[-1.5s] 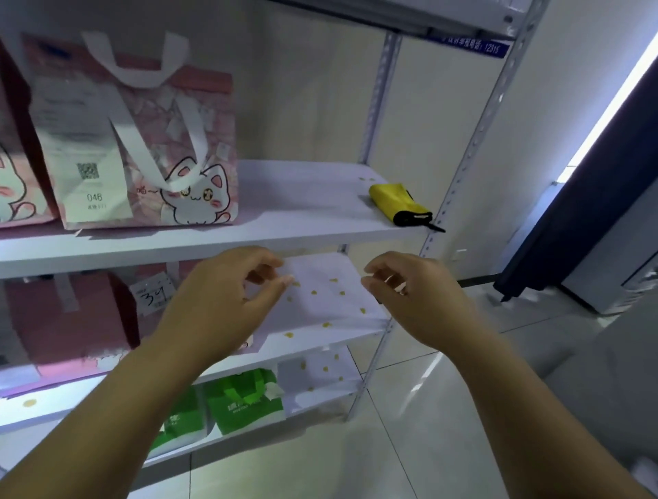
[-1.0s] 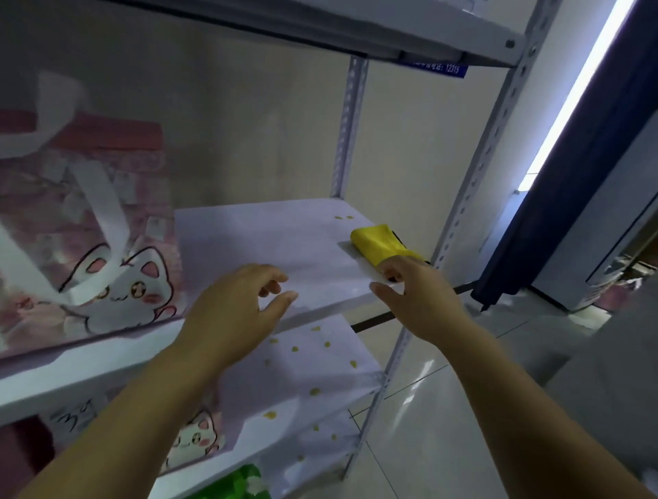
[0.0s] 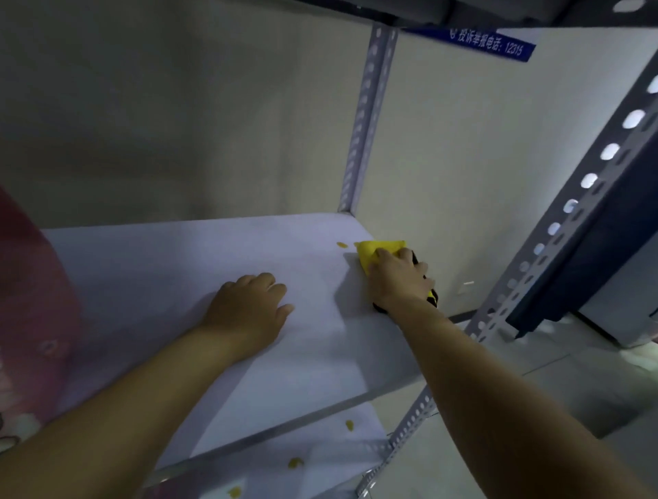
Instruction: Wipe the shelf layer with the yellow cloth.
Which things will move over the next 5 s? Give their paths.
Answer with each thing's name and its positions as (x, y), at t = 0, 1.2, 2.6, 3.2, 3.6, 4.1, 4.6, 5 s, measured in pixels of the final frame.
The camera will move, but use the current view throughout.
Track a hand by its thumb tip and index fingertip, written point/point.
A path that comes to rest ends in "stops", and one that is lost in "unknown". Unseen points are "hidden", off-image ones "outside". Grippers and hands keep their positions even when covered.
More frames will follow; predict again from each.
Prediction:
yellow cloth with black trim: (391, 268) (340, 275) (270, 391) outside hidden outside outside outside
left hand: (292, 300)/(283, 290) (285, 305)/(278, 294) outside unknown
right hand: (377, 268)/(379, 260) (332, 273)/(325, 257) (260, 407)/(258, 361) outside unknown

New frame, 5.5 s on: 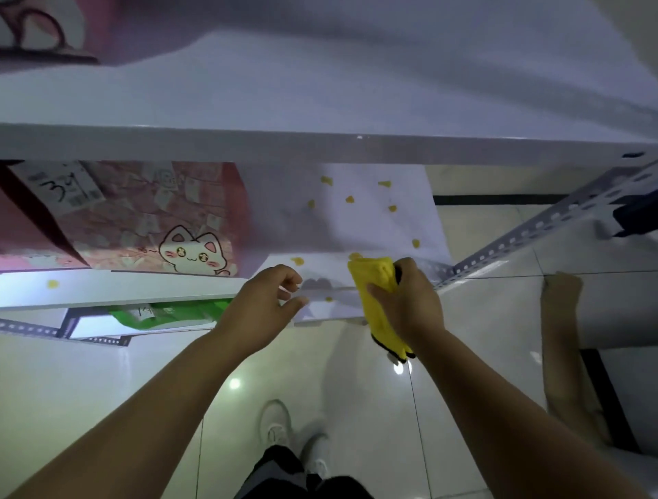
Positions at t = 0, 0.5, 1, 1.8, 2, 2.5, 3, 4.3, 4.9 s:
yellow cloth with black trim: (382, 303) (389, 258) (356, 257) (309, 264) (335, 278) (324, 276) (410, 264) (370, 227) (394, 185)
left hand: (306, 297)/(301, 284) (306, 292)/(301, 280) (274, 297)/(279, 273) (256, 308)/(268, 273) (255, 307)/(269, 271) (258, 305)/(268, 278) (307, 277)/(291, 262) (327, 254)/(295, 241) (320, 257)/(292, 243)
right hand: (369, 281)/(392, 277) (368, 271)/(378, 245) (329, 261)/(340, 235) (283, 268)/(291, 248) (314, 289)/(321, 270) (302, 283)/(309, 265) (385, 255)/(408, 238) (349, 231)/(356, 208) (371, 176)/(386, 165)

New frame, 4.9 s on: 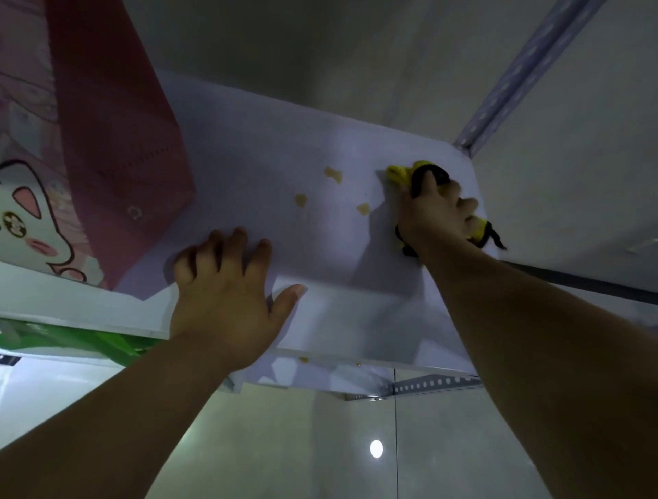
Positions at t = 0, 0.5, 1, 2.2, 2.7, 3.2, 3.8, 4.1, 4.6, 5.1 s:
yellow cloth with black trim: (434, 204) (395, 211) (392, 209) (345, 243) (356, 286) (405, 304) stops
pink patterned cat bag labeled 39: (72, 144) (72, 144) (72, 144) (72, 144) (72, 144) (72, 144) (72, 144) (72, 144) (176, 77) (166, 85)
left hand: (294, 286)/(254, 254) (293, 288)/(253, 258) (293, 287)/(254, 263) (267, 306)/(244, 294) (259, 311)/(243, 297) (223, 349)/(237, 331) outside outside (9, 207)/outside outside
right hand: (404, 179)/(427, 172) (367, 200)/(383, 176) (362, 201)/(377, 175) (323, 254)/(322, 218) (327, 303)/(335, 266) (270, 310)/(292, 268) (42, 262)/(98, 185) (89, 226)/(96, 184) (237, 192)/(249, 179) (189, 227)/(226, 192)

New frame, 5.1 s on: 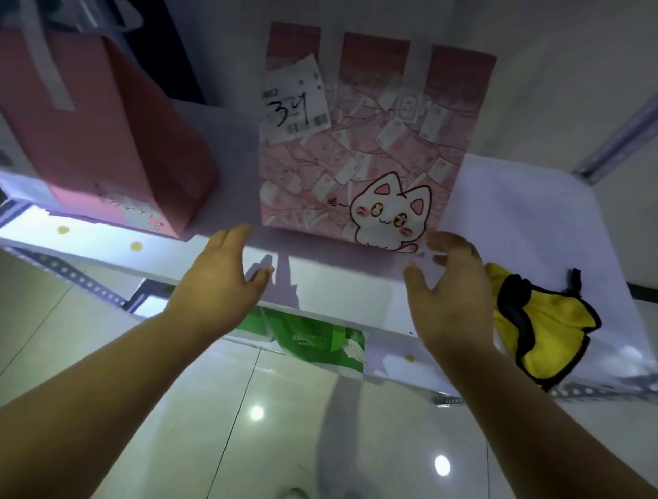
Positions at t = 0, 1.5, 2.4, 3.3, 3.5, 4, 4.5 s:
yellow cloth with black trim: (540, 324) (540, 324) (540, 324) (473, 330) (412, 349) (224, 301) (163, 263)
plain pink bag with long receipt: (93, 134) (142, 108) (179, 138) stops
left hand: (269, 262)/(249, 218) (88, 191)/(66, 155) (306, 311)/(311, 290) (383, 338)/(389, 322) (330, 348)/(333, 331) (102, 325)/(107, 309) (23, 265)/(21, 230)
right hand: (407, 259)/(426, 236) (178, 209)/(192, 146) (389, 309)/(396, 298) (450, 323)/(473, 282) (386, 341)/(401, 304) (182, 299)/(205, 255) (111, 241)/(148, 222)

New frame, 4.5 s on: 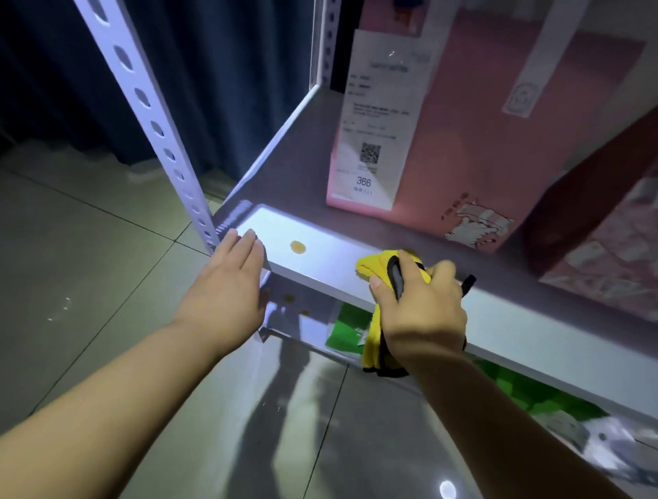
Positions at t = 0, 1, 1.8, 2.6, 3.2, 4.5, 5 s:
yellow cloth with black trim: (396, 298) (373, 293) (465, 344) outside outside (600, 427) (618, 414)
left hand: (265, 284)/(261, 241) (236, 277)/(251, 231) (284, 305)/(270, 260) outside/(552, 491) outside (542, 434)/(526, 412) (545, 434)/(528, 410)
right hand: (375, 274)/(400, 253) (365, 281)/(377, 268) (448, 326)/(469, 292) outside outside (573, 403)/(580, 387) (610, 394)/(611, 388)

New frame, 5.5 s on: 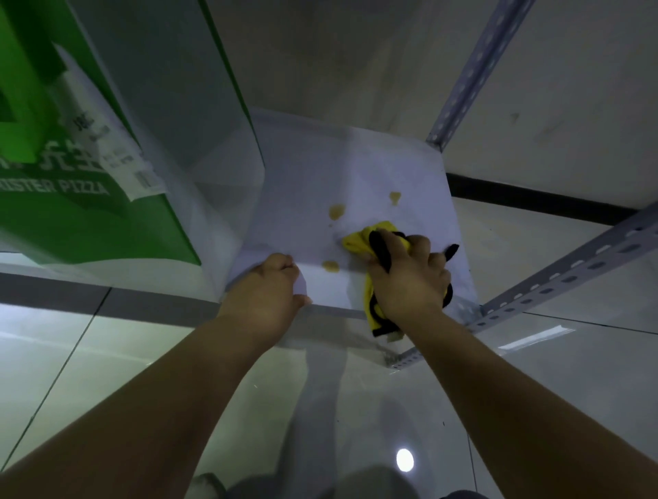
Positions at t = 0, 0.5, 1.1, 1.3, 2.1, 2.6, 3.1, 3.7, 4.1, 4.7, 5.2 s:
yellow cloth with black trim: (393, 268) (363, 296) (422, 213) (394, 201) (370, 256) (374, 269) (425, 248) (435, 259) stops
green Mister Pizza bag: (108, 149) (108, 149) (108, 149) (108, 149) (108, 149) (108, 149) (108, 149) (108, 149) (62, 113) (265, 69) (266, 71)
left hand: (309, 291)/(296, 259) (285, 284)/(283, 265) (288, 298)/(288, 283) (286, 301)/(288, 281) (294, 287)/(290, 283) (295, 269)/(295, 253) (319, 287)/(312, 272) (60, 275)/(56, 271) (46, 225)/outside (209, 177)/(190, 138) (153, 237)/(136, 210)
right hand: (369, 252)/(382, 228) (348, 301)/(344, 268) (404, 192)/(412, 188) (366, 185)/(376, 171) (350, 259)/(345, 231) (355, 271)/(355, 244) (392, 250)/(398, 229) (206, 278)/(219, 236) (228, 217)/(228, 199) (323, 195)/(347, 163) (311, 233)/(318, 215)

